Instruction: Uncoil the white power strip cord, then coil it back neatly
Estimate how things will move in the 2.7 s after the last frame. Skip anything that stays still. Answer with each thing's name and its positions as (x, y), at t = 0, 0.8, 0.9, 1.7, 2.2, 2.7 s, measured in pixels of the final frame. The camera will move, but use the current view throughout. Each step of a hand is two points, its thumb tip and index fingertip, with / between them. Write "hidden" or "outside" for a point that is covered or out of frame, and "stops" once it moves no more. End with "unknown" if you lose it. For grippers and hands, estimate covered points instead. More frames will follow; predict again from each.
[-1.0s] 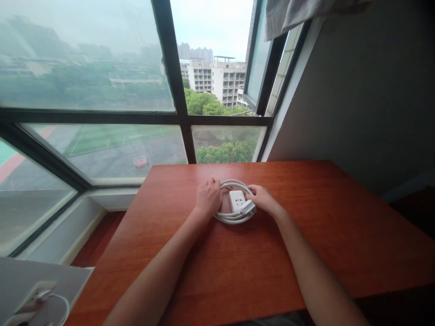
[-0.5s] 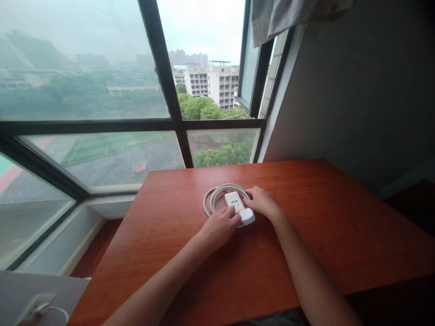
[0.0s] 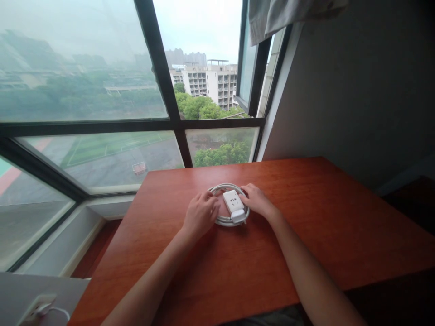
white power strip with coiled cord: (230, 205) (232, 205) (232, 206) (274, 194) (276, 195) (280, 196)
left hand: (218, 205)/(217, 204) (215, 194)/(214, 193) (217, 196)/(216, 191) (256, 182)/(255, 178) (256, 187)/(261, 179) (224, 186)/(225, 179)
right hand: (241, 194)/(239, 194) (232, 202)/(235, 191) (234, 201)/(238, 187) (279, 188)/(284, 182) (289, 188)/(285, 185) (242, 178)/(240, 169)

